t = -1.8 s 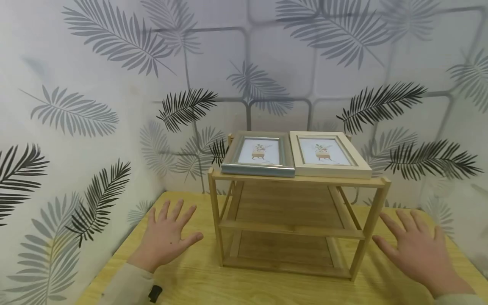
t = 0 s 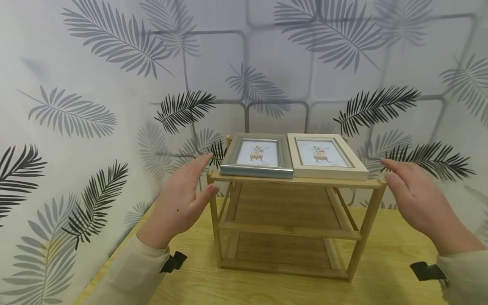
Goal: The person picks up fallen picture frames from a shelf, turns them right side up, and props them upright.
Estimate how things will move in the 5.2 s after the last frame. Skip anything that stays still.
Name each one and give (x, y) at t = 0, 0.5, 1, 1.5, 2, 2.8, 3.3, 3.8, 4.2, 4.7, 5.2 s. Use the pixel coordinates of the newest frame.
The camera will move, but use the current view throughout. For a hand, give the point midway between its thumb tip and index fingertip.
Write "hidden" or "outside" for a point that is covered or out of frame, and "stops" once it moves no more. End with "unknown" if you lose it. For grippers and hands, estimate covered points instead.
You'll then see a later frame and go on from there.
cream picture frame: (323, 155) (323, 155) (323, 155) (323, 155) (323, 155) (322, 155) (323, 150) (325, 144) (326, 139) (329, 133) (330, 126)
left hand: (219, 169) (243, 154) (270, 145) (286, 139) (294, 150) (293, 162) (296, 158) (298, 155) (298, 158) (302, 151) (298, 137)
right hand: (375, 165) (364, 152) (345, 142) (328, 137) (332, 138) (336, 157) (341, 153) (345, 140) (347, 129) (350, 124) (352, 118)

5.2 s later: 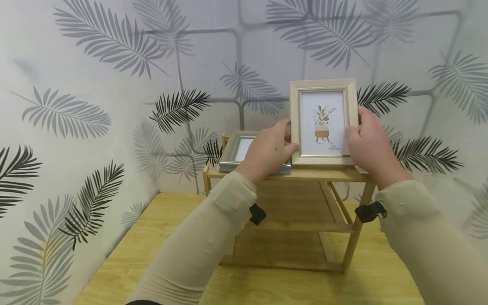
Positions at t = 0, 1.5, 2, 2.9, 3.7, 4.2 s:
cream picture frame: (323, 123) (331, 118) (331, 117) (334, 118) (337, 119) (339, 120)
left hand: (292, 134) (293, 138) (293, 137) (299, 143) (306, 145) (310, 147)
right hand: (344, 114) (348, 118) (346, 119) (345, 120) (345, 123) (345, 127)

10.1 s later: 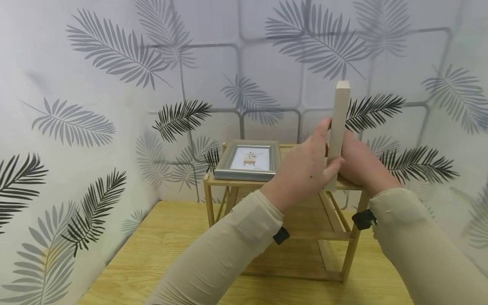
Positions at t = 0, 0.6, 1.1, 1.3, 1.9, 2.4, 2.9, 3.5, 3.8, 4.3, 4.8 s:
cream picture frame: (338, 134) (336, 130) (332, 129) (326, 129) (323, 128) (319, 126) stops
left hand: (331, 140) (319, 141) (302, 135) (294, 133) (289, 131) (285, 131) (282, 136) (282, 139) (283, 140) (284, 133) (256, 137)

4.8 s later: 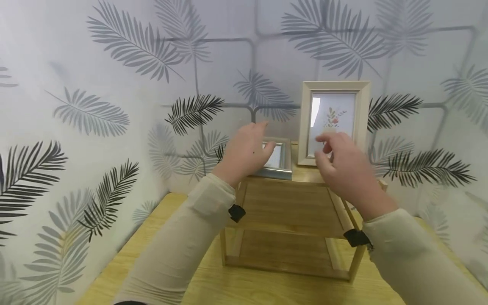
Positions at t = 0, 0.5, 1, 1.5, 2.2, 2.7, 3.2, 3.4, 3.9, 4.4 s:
gray-blue picture frame: (259, 158) (260, 157) (260, 156) (262, 148) (262, 134) (264, 126) stops
left hand: (270, 133) (243, 141) (242, 143) (238, 141) (236, 133) (236, 131) (236, 132) stops
right hand: (312, 146) (281, 156) (279, 160) (280, 156) (282, 145) (286, 141) (287, 141) (287, 141) (285, 146) (283, 145)

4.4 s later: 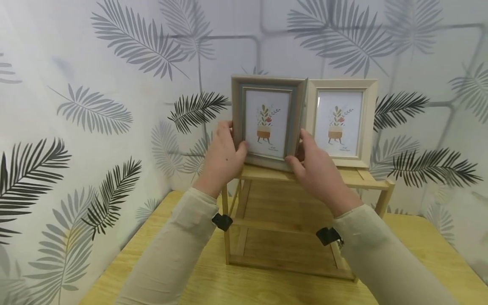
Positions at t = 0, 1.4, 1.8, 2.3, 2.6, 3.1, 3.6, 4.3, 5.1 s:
left hand: (242, 134) (260, 132) (273, 138) (279, 152) (275, 154) (270, 162) (269, 163) (269, 164) (274, 162)
right hand: (288, 144) (276, 153) (274, 150) (269, 154) (274, 149) (271, 125) (270, 123) (275, 121) (273, 142)

